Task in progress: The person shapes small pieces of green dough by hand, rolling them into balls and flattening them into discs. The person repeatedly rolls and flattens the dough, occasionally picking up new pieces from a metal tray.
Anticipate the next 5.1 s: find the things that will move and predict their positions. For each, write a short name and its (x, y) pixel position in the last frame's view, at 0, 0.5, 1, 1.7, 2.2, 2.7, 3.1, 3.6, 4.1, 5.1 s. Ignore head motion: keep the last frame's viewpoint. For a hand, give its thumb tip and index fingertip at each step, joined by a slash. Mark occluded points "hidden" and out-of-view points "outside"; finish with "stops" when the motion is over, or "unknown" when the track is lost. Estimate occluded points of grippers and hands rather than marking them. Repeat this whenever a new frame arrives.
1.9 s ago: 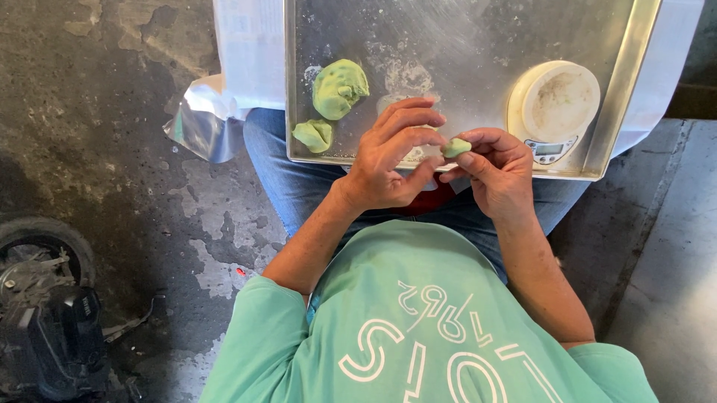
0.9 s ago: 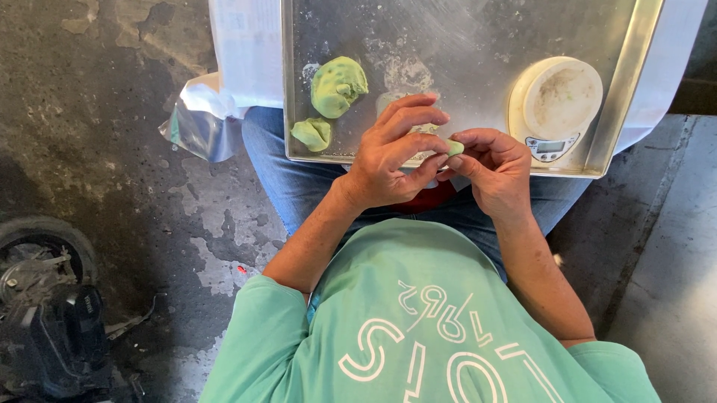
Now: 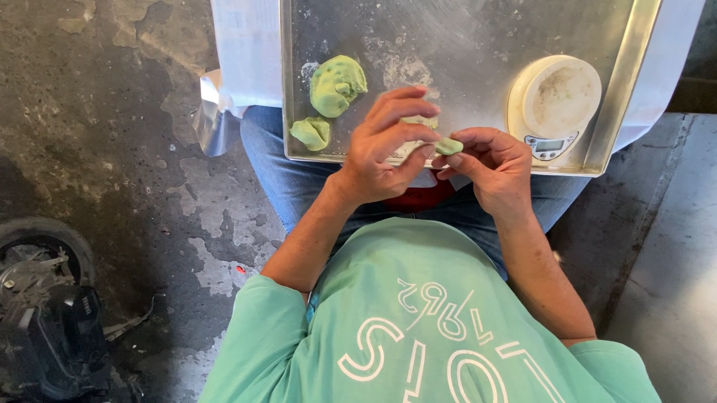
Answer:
small green dough piece: (448, 146) (458, 144) (451, 148) (449, 147) (443, 148) (430, 152) hidden hidden hidden hidden
left hand: (435, 143)/(439, 142) (439, 151)/(438, 142) (443, 151)/(439, 148) (439, 152)/(437, 142) (442, 154)/(437, 143) (393, 113)/(420, 102) (426, 150)/(447, 66) (405, 153)/(455, 57) (402, 165)/(490, 62) (409, 126)/(478, 70)
right hand: (448, 157)/(455, 137) (466, 153)/(462, 139) (460, 153)/(454, 146) (462, 148)/(454, 148) (460, 154)/(453, 138) (436, 159)/(436, 141) (428, 143)/(439, 137) (461, 210)/(488, 102) (439, 180)/(505, 98) (415, 186)/(488, 84)

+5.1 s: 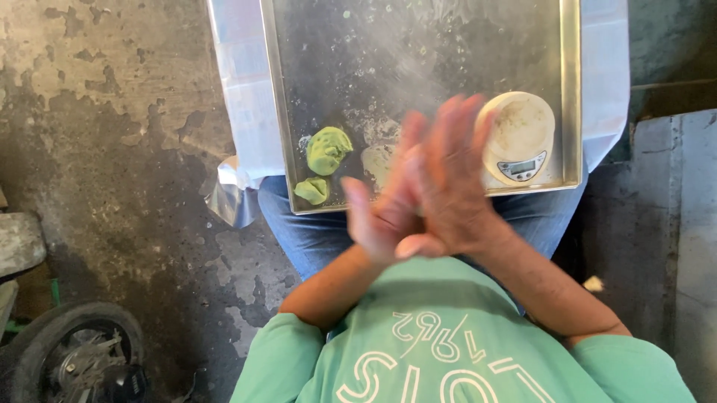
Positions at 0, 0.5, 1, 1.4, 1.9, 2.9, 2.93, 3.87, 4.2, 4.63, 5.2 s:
left hand: (373, 170)/(415, 121) (363, 196)/(397, 178) (321, 166)/(387, 99) (351, 171)/(403, 109) (324, 172)/(404, 116) (345, 158)/(409, 109) (344, 162)/(411, 113) (353, 153)/(410, 104) (349, 151)/(410, 106) (355, 192)/(414, 125) (346, 135)/(405, 118)
right hand: (381, 215)/(412, 131) (382, 288)/(369, 195) (373, 287)/(368, 181) (375, 298)/(362, 207) (377, 287)/(368, 188) (364, 299)/(354, 213) (367, 293)/(361, 205) (365, 307)/(343, 223) (365, 300)/(353, 206) (389, 258)/(381, 166) (487, 185)/(497, 81)

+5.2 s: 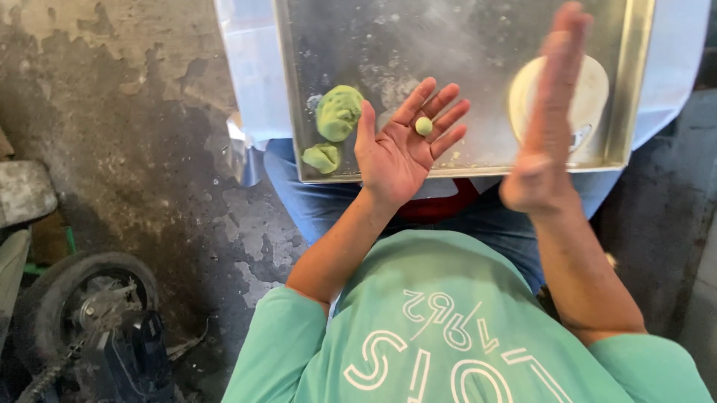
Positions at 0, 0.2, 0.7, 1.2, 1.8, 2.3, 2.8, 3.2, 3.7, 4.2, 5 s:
small green dough piece: (423, 125) (410, 118) hidden hidden hidden hidden hidden hidden hidden hidden hidden
left hand: (366, 101)/(436, 83) (356, 98)/(416, 79) outside (314, 155)/(320, 159) (294, 138)/(293, 127) (340, 119)/(337, 110) (339, 121)/(336, 113) (337, 121)/(336, 107) (345, 114)/(341, 91) (348, 107)/(354, 92) (367, 131)/(367, 116)
right hand: (531, 172)/(562, 43) (589, 149)/(595, 56) (601, 164)/(610, 88) (475, 149)/(476, 115) (391, 142)/(387, 129) (350, 120)/(346, 99) (354, 115)/(355, 114) (366, 111)/(361, 98) (364, 108)/(364, 103) (375, 121)/(388, 127) (531, 103)/(560, 101)

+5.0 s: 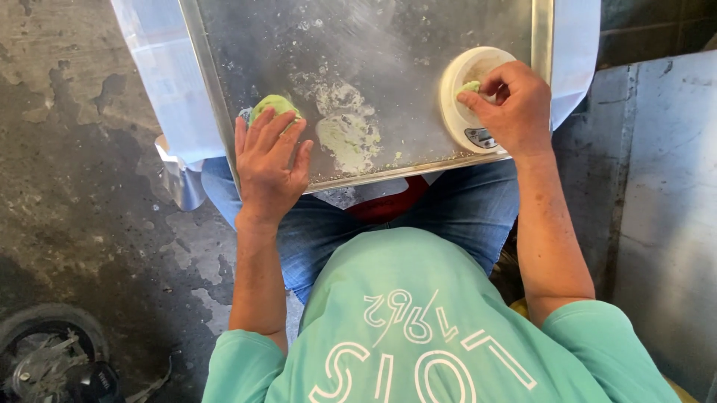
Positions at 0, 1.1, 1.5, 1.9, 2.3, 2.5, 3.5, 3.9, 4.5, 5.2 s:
small green dough piece: (472, 87) (468, 84) (458, 129) (443, 136) (436, 132) (434, 141) (422, 142) (395, 150) (398, 151) (400, 155)
left hand: (306, 140)/(304, 126) (327, 156)/(321, 142) (435, 145)/(440, 126) (437, 139)/(440, 129) (427, 143)/(430, 134) (423, 144)/(425, 141) (277, 119)/(281, 118) (395, 150)/(390, 138) (396, 153)/(389, 124) (398, 154)/(398, 145)
right hand: (462, 95)/(487, 92) (469, 103)/(479, 86) (475, 129)/(470, 127) (447, 145)/(446, 135) (436, 137)/(436, 132) (423, 152)/(430, 129) (432, 141)/(427, 131) (406, 153)/(404, 132) (408, 158)/(395, 133) (389, 163)/(399, 142)

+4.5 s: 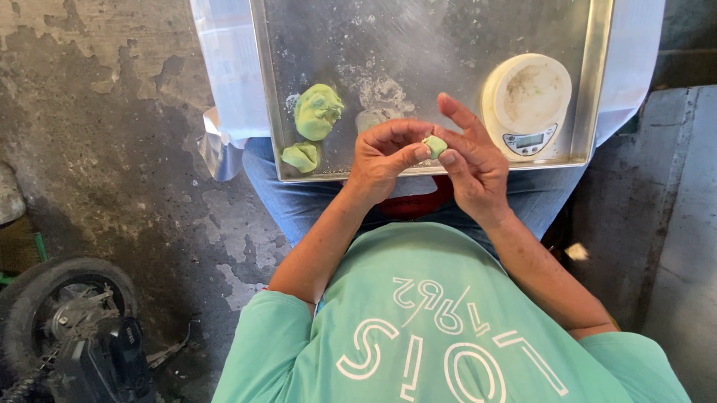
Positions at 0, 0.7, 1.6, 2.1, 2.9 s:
left hand: (431, 149)/(428, 121) (433, 150)/(434, 141) (427, 155)/(441, 153) (428, 152)/(429, 139) (431, 154)/(434, 144)
right hand: (443, 153)/(433, 129) (423, 157)/(436, 138) (443, 154)/(447, 143) (439, 162)/(442, 143) (442, 152)/(447, 142)

